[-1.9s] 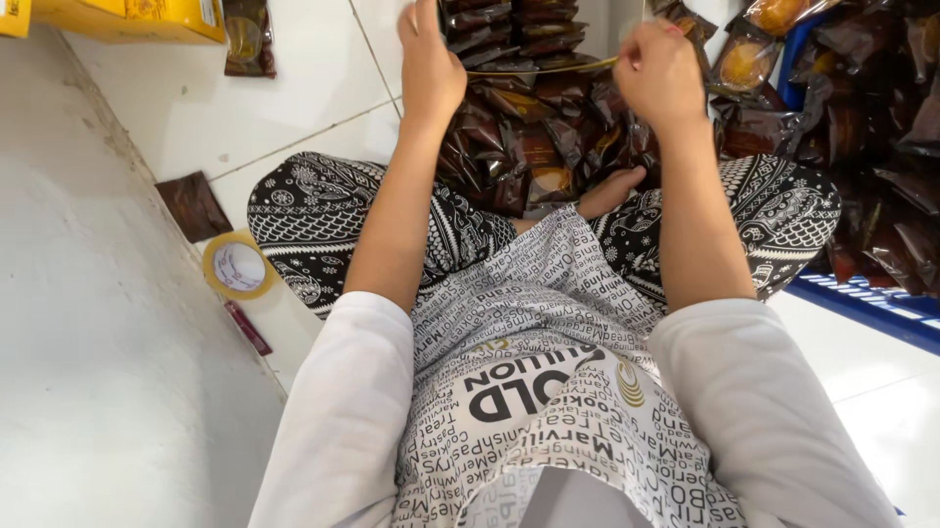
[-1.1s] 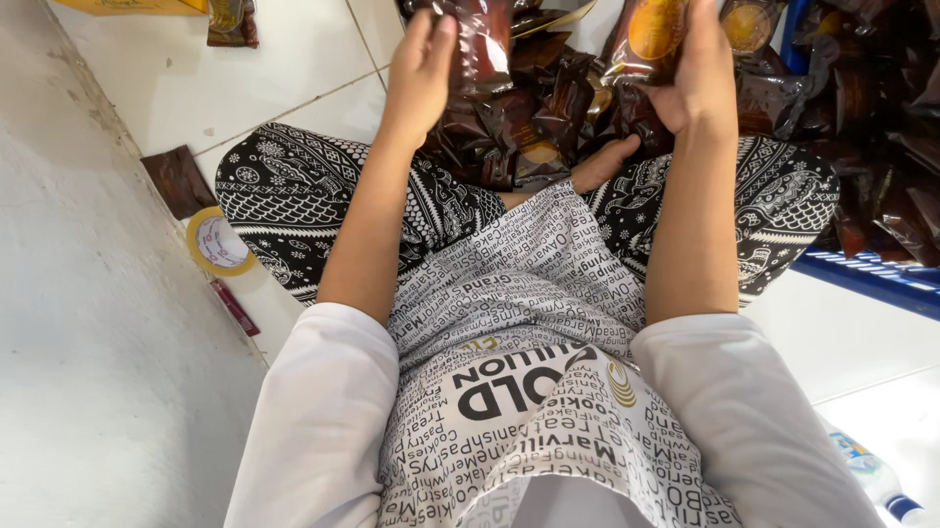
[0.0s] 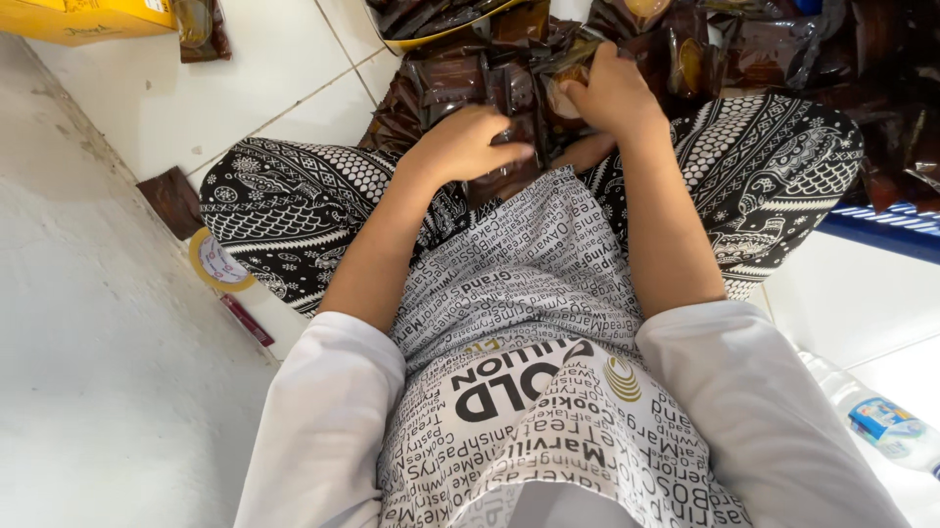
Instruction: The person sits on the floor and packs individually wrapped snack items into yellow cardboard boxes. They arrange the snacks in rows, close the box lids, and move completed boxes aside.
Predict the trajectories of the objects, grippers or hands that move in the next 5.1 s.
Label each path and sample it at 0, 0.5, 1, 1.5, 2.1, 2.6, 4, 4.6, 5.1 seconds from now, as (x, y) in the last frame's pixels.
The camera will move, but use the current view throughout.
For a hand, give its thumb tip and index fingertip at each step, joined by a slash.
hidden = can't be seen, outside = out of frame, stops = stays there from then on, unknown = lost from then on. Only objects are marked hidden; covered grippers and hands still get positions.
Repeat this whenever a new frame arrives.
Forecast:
stack of wrapped pies: (507, 132) (512, 117) (503, 76) (462, 50) (522, 48) (511, 44) (500, 56) (521, 35) (516, 45)
left hand: (532, 161)/(492, 162) (543, 161)/(522, 127) (498, 55)/(468, 50) (429, 17)/(412, 49) (487, 32)/(440, 35) (481, 31)/(443, 14) (428, 22)/(405, 15) (441, 26)/(446, 42) (446, 33)/(468, 36)
right hand: (567, 90)/(596, 76) (639, 7)/outside (573, 67)/(615, 43) (587, 51)/(632, 10) (562, 35)/(575, 1) (539, 37)/(547, 9) (552, 61)/(550, 18) (564, 46)/(555, 19) (550, 51)/(548, 24)

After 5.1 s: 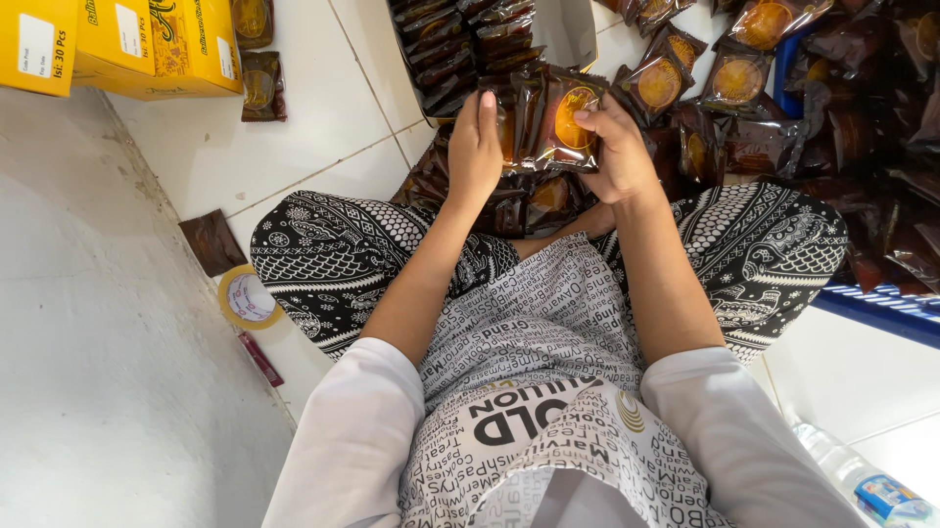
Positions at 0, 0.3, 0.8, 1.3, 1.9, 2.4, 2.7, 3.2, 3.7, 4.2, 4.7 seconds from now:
stack of wrapped pies: (543, 120) (535, 128) outside outside outside outside (550, 12) stops
stack of wrapped pies: hidden hidden hidden hidden hidden hidden hidden (489, 134) (498, 136) (513, 160) (502, 156)
left hand: (490, 107)/(504, 110) (495, 96)/(496, 101) outside (541, 11)/outside (565, 2)/outside (549, 7)/outside (528, 200)/(524, 145) (488, 128)/(486, 112) (500, 140)/(494, 116) (523, 193)/(534, 155) (534, 226)/(542, 174)
right hand: (575, 127)/(574, 105) (557, 133)/(558, 120) outside (567, 18)/outside (578, 29)/outside (605, 36)/outside (538, 150)/(535, 115) (605, 117)/(596, 105) (538, 177)/(555, 167) (581, 163)/(586, 160) (585, 180)/(573, 153)

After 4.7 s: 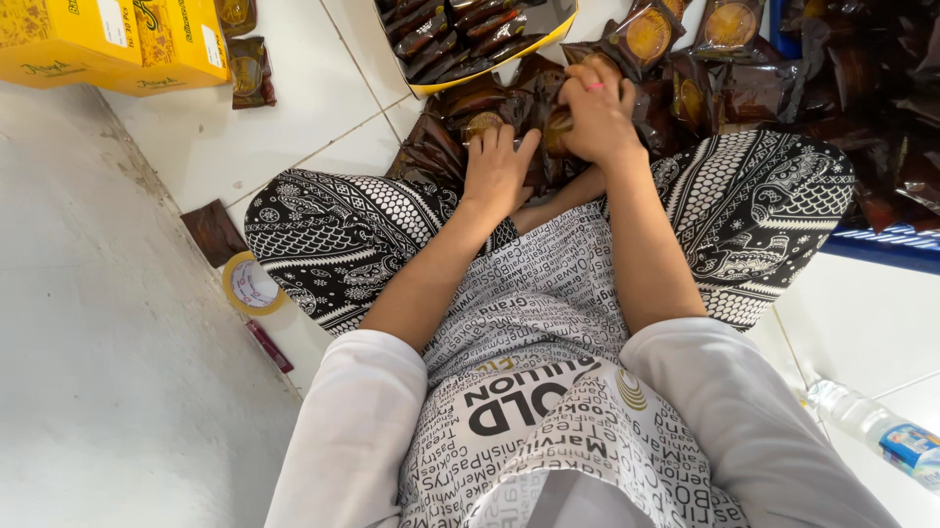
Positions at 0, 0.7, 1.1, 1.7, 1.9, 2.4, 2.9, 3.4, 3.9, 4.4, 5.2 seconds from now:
yellow cardboard snack box: (476, 35) (476, 35) (476, 35) (476, 35) (476, 35) (476, 35) (476, 35) (476, 35) (476, 35) outside outside
stack of wrapped pies: (492, 125) (513, 100) (480, 70) (448, 42) (466, 62) (536, 105) (534, 108) (555, 62) outside outside outside
left hand: (530, 195)/(533, 140) (525, 127)/(521, 88) (474, 80)/(495, 63) (427, 57)/(445, 54) (467, 66)/(465, 64) (505, 87)/(481, 85) (506, 99)/(486, 90) (554, 92)/(505, 35) (546, 14)/outside (548, 34)/outside (536, 45)/outside
right hand: (576, 142)/(562, 115) (598, 79)/(621, 64) (599, 91)/(626, 59) (545, 152)/(568, 131) (571, 112)/(586, 90) (558, 128)/(584, 89) (555, 132)/(570, 89) (576, 97)/(600, 38) (563, 8)/outside (554, 4)/outside (571, 55)/outside

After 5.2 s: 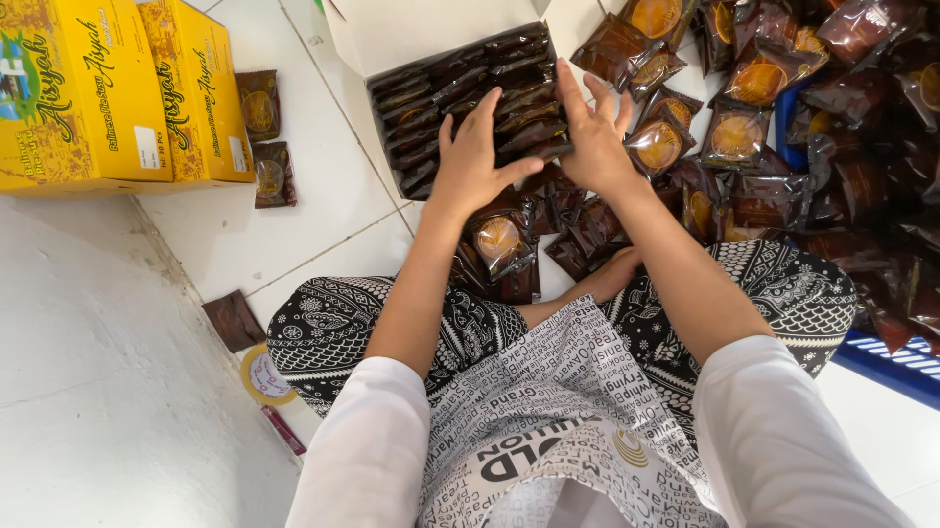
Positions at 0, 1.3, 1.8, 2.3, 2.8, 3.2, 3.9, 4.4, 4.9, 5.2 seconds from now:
yellow cardboard snack box: (467, 85) (471, 102) (471, 102) (471, 102) (476, 84) (500, 141) (501, 116) (501, 118) (507, 144) (511, 146)
stack of wrapped pies: (532, 125) (527, 141) (543, 171) (543, 171) (543, 171) hidden hidden hidden hidden hidden
left hand: (546, 173)/(499, 99) (501, 141)/(510, 128) (501, 158)/(487, 119) (466, 130)/(433, 113) (385, 61)/(355, 12) (386, 176)/(401, 131) (483, 177)/(439, 101) (482, 188)/(441, 115) (510, 232)/(487, 175) (525, 265)/(506, 216)
right hand: (580, 171)/(564, 72) (522, 169)/(517, 128) (523, 172)/(528, 123) (587, 124)/(592, 106) (576, 34)/outside (616, 157)/(613, 92) (549, 133)/(603, 93) (551, 156)/(592, 119) (562, 177)/(597, 146) (573, 195)/(608, 164)

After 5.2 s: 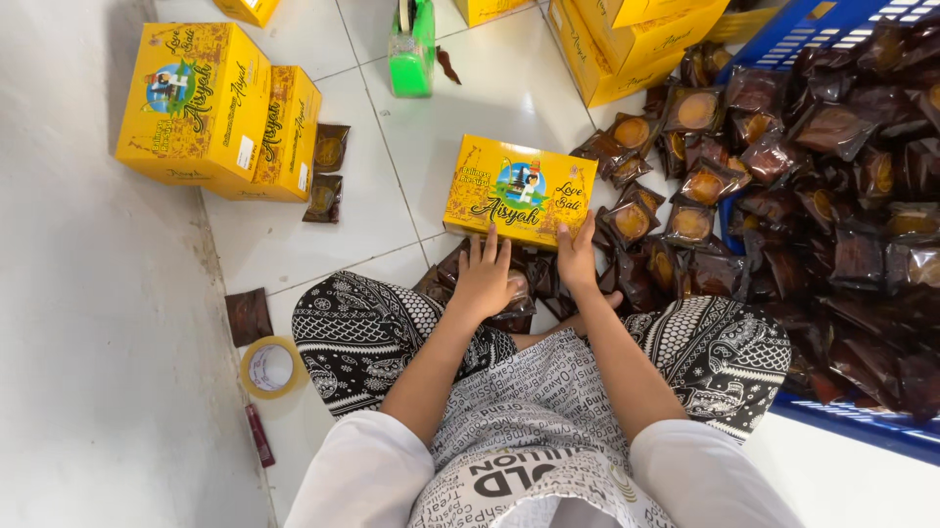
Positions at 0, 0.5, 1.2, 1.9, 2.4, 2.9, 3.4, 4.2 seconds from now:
yellow cardboard snack box: (521, 191) (522, 190) (520, 190) (521, 188) (521, 184) (524, 183) (525, 182) (504, 118)
left hand: (520, 289)/(509, 249) (522, 295)/(512, 263) (522, 296)/(514, 262) (519, 292)/(516, 261) (527, 291)/(518, 259) (529, 290)/(518, 259) (528, 290)/(517, 257) (517, 262)/(492, 225)
right hand: (564, 234)/(592, 220) (567, 232)/(594, 222) (564, 232)/(593, 222) (564, 231)/(593, 222) (571, 224)/(591, 220) (557, 226)/(586, 221) (551, 226)/(583, 221) (521, 244)/(533, 225)

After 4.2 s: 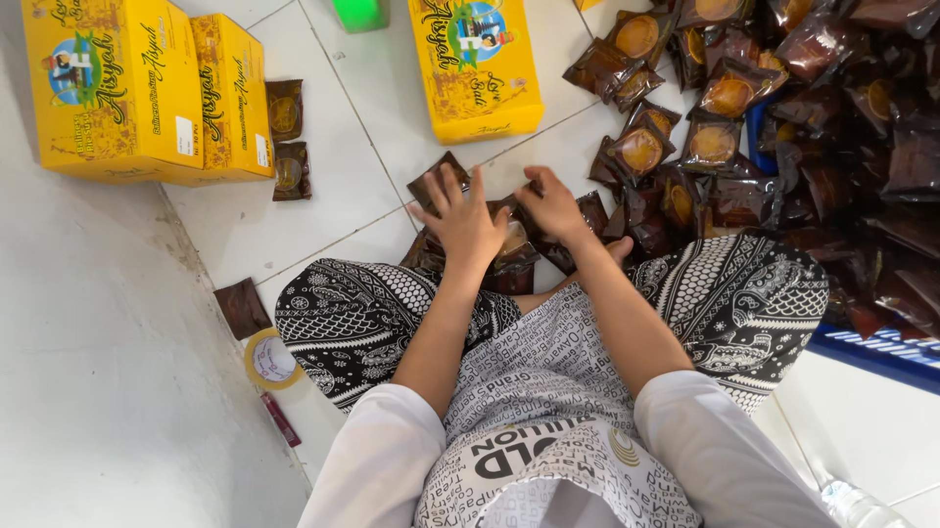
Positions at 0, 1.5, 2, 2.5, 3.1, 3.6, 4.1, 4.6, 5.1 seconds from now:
small heap of wrapped pies: (511, 235) (522, 183) stops
left hand: (512, 219)/(478, 179) (505, 253)/(506, 191) (517, 265)/(512, 209) (516, 270)/(512, 215) (515, 269)/(511, 214) (516, 266)/(513, 211) (514, 264)/(512, 208) (540, 246)/(518, 197) (528, 222)/(511, 196)
right hand: (514, 197)/(526, 172) (520, 253)/(521, 189) (520, 251)/(520, 205) (518, 257)/(519, 212) (520, 255)/(520, 212) (521, 254)/(521, 208) (520, 251)/(521, 206) (613, 109)/(687, 55) (646, 46)/(715, 32)

